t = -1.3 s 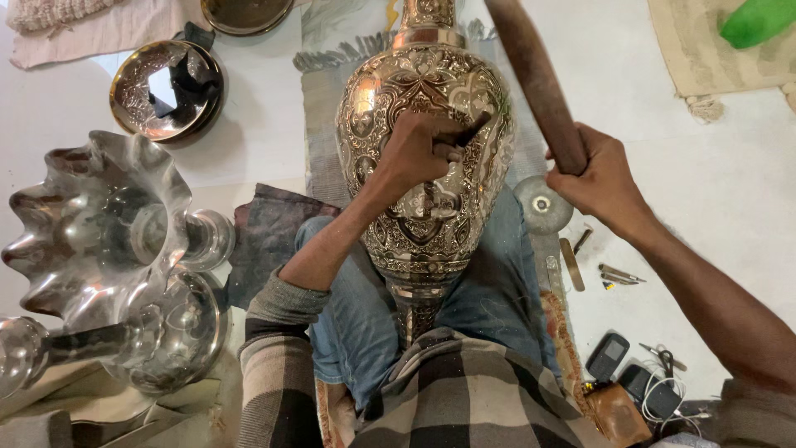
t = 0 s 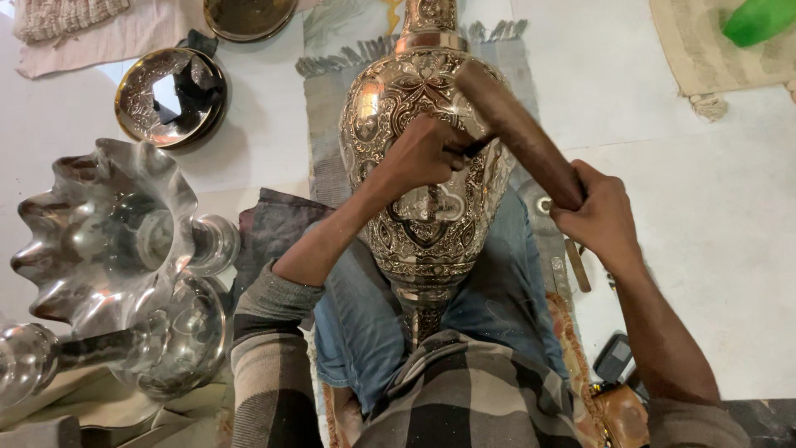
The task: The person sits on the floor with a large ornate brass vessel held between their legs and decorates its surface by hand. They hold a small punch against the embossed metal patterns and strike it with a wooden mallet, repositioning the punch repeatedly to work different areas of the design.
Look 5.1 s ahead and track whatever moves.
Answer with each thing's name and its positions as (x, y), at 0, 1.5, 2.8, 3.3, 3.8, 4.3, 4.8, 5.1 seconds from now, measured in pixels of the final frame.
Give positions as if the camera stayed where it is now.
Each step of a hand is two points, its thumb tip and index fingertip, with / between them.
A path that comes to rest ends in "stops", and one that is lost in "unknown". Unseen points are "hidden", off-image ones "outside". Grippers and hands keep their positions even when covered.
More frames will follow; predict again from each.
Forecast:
long wooden mallet stick: (520, 134) (579, 148) (404, 151) (380, 141) (388, 140) (414, 136) (432, 146) (401, 141)
small dark metal punch: (475, 146) (483, 168) (420, 192) (421, 188) (423, 186) (426, 186) (425, 191) (425, 205)
left hand: (454, 161)/(477, 148) (454, 174)/(477, 164) (426, 176)/(416, 159) (429, 177)/(432, 168) (430, 175)/(432, 170) (432, 177)/(431, 161) (436, 182)/(441, 172) (432, 189)/(435, 182)
right hand: (550, 211)/(559, 192) (539, 226)/(551, 215) (516, 169)/(496, 133) (493, 171)/(476, 132) (493, 169)/(481, 139) (511, 177)/(497, 130) (519, 182)/(504, 135) (512, 192)/(491, 143)

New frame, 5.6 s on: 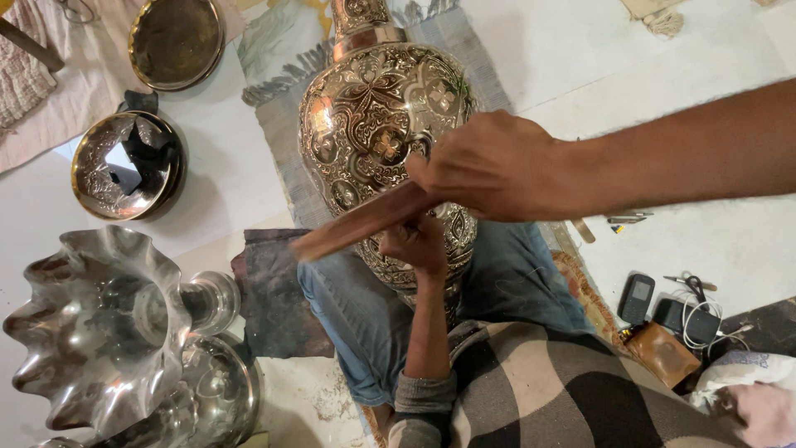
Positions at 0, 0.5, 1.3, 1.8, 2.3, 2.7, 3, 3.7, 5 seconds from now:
long wooden mallet stick: (379, 214) (364, 231) (382, 212) (356, 218) (386, 197) (395, 181) (373, 160) (419, 153) (555, 117)
small dark metal punch: (409, 228) (410, 227) (412, 225) (410, 223) (411, 219) (410, 210) (410, 204) (411, 197) (463, 159)
left hand: (412, 211)/(412, 206) (415, 205)/(412, 209) (417, 206)/(422, 213) (421, 206)/(418, 213) (419, 199)/(422, 207) (418, 196)/(417, 177) (420, 200)/(419, 180) (412, 195)/(421, 172) (448, 184)/(457, 167)
right hand: (468, 171)/(439, 149) (458, 177)/(440, 157) (456, 185)/(447, 166) (473, 181)/(451, 159) (482, 184)/(459, 159) (495, 181)/(465, 142) (500, 177)/(474, 141) (521, 182)/(510, 144) (555, 174)/(561, 150)

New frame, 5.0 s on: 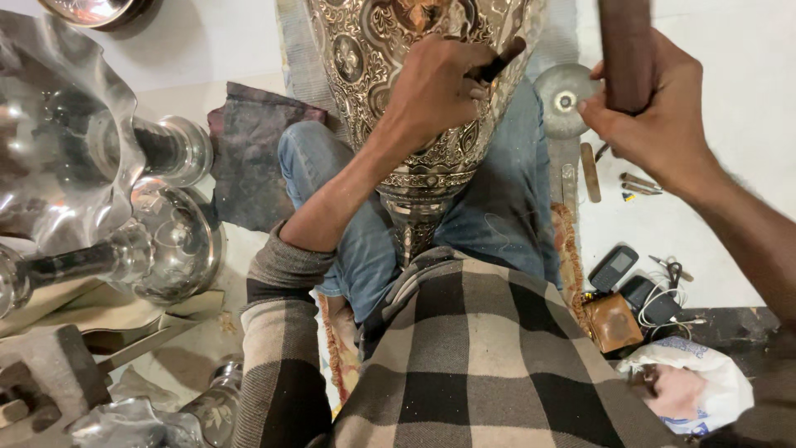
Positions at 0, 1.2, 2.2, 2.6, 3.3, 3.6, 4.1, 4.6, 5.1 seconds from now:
long wooden mallet stick: (626, 37) (645, 35) (660, 56) (581, 70) (656, 113) (583, 103) (644, 152) (599, 146) (559, 145)
small dark metal punch: (496, 63) (516, 71) (532, 89) (530, 93) (529, 118) (524, 126) (516, 140) (509, 143) (430, 106)
left hand: (470, 90)/(487, 73) (476, 83)/(499, 78) (494, 96)/(520, 79) (493, 102)/(516, 84) (487, 111)/(510, 111) (484, 118)/(499, 118) (482, 127)/(509, 125) (463, 131)/(480, 126) (437, 122)/(441, 92)
right hand: (594, 111)/(613, 84) (595, 144)/(604, 118) (572, 168)/(584, 150) (567, 179)/(581, 160) (543, 190)/(559, 181) (536, 191)/(555, 179) (514, 199)/(535, 183) (508, 201)/(522, 198) (510, 220)/(529, 207)

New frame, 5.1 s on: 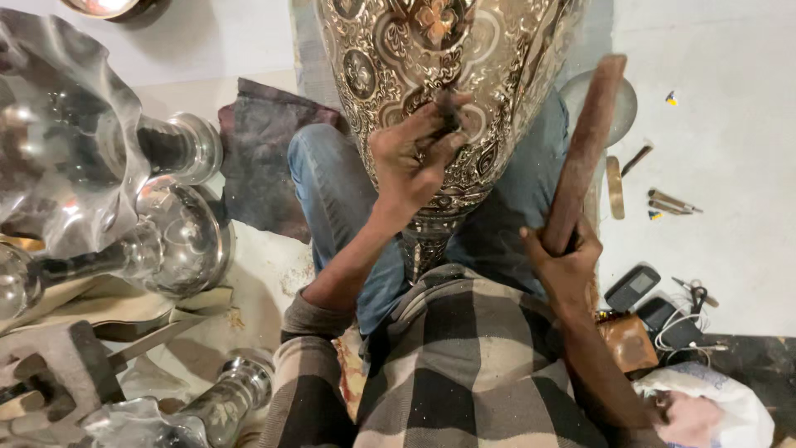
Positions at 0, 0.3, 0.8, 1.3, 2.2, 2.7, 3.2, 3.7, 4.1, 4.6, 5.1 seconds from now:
long wooden mallet stick: (583, 156) (519, 130) (553, 69) (585, 84) (500, 95) (502, 104) (529, 101) (538, 100) (510, 124) (561, 127) (579, 134)
small dark metal punch: (448, 115) (462, 120) (473, 114) (464, 124) (476, 128) (475, 136) (481, 136) (482, 140) (479, 146) (485, 151) (488, 157)
left hand: (453, 131)/(460, 101) (446, 126)/(449, 101) (438, 130)/(461, 99) (439, 131)/(460, 108) (451, 133)/(475, 109) (445, 143)/(480, 120) (445, 141)/(479, 121) (439, 159)/(477, 126) (439, 156)/(474, 134) (440, 148)/(479, 128) (438, 160)/(487, 141)
right hand: (526, 231)/(547, 218) (535, 220)/(559, 192) (606, 182)/(637, 151) (594, 175)/(616, 145) (590, 190)/(609, 153) (584, 188)/(602, 154) (577, 200)/(593, 165) (564, 208)/(574, 175) (563, 208)/(573, 176) (557, 227)/(574, 201) (550, 220)/(568, 203)

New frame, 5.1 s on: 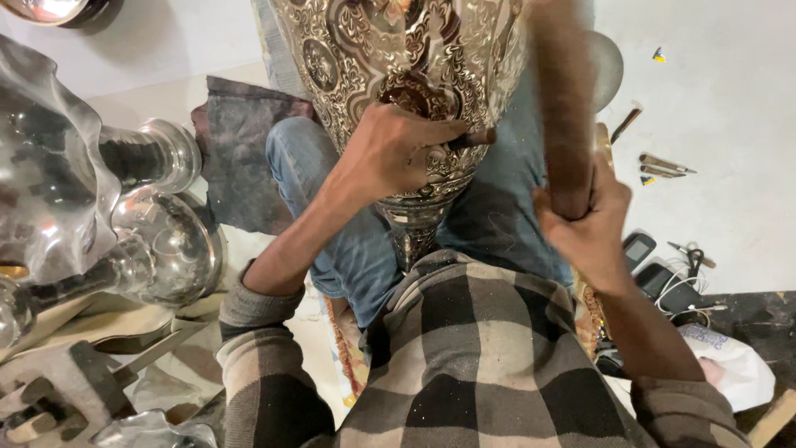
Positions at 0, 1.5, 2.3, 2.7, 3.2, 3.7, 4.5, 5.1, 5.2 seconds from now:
long wooden mallet stick: (562, 106) (547, 140) (526, 143) (509, 156) (571, 138) (513, 133) (514, 42) (463, 74) (483, 42)
small dark metal punch: (470, 139) (478, 152) (475, 162) (463, 159) (431, 61) (434, 92) (445, 92) (447, 112) (460, 106)
left hand: (419, 147)/(467, 123) (420, 156)/(487, 144) (418, 157)/(479, 154) (420, 161)/(471, 150) (436, 102)/(442, 67) (416, 119)/(423, 86) (416, 107)/(440, 76) (420, 117)/(451, 99) (421, 119)/(454, 96)
right hand: (539, 197)/(556, 179) (524, 218)/(547, 209) (524, 208)/(544, 206) (523, 212)/(543, 207) (504, 217)/(522, 207) (514, 217)/(539, 197) (570, 155)/(594, 114) (562, 159)/(575, 110) (552, 149)/(571, 98)

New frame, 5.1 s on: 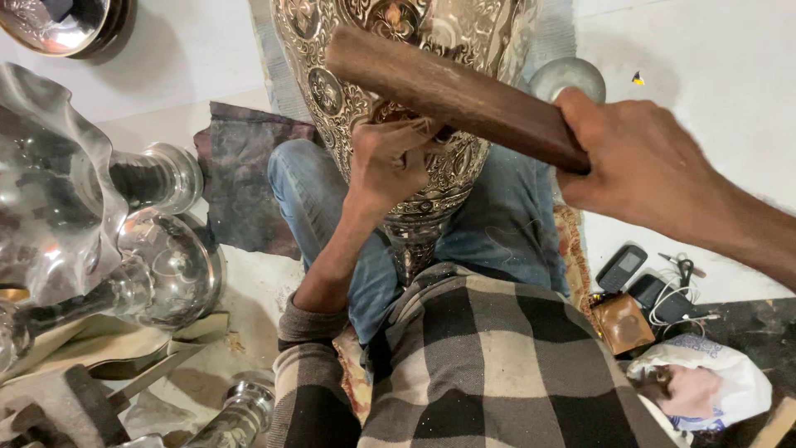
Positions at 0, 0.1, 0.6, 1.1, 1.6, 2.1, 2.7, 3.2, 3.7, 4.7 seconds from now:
long wooden mallet stick: (458, 97) (476, 67) (578, 70) (480, 85) (520, 74) (491, 92) (507, 91) (490, 113) (575, 129) (509, 158)
small dark metal punch: (443, 132) (455, 126) (457, 134) (453, 129) (465, 135) (463, 143) (460, 149) (464, 153) (462, 162) (463, 174)
left hand: (417, 137)/(447, 119) (418, 139)/(449, 117) (429, 142)/(447, 130) (421, 137)/(446, 116) (433, 144)/(457, 138) (424, 159)/(455, 125) (419, 166)/(455, 131) (416, 168)/(457, 139) (412, 168)/(458, 145) (409, 175)/(471, 169)
right hand: (554, 175)/(564, 129) (544, 165)/(559, 117) (572, 157)/(598, 121) (571, 188)/(582, 145) (552, 173)/(565, 135) (548, 180)/(564, 154) (538, 187)/(550, 154) (538, 194)/(562, 170) (530, 216)/(542, 185) (519, 227)/(538, 221)

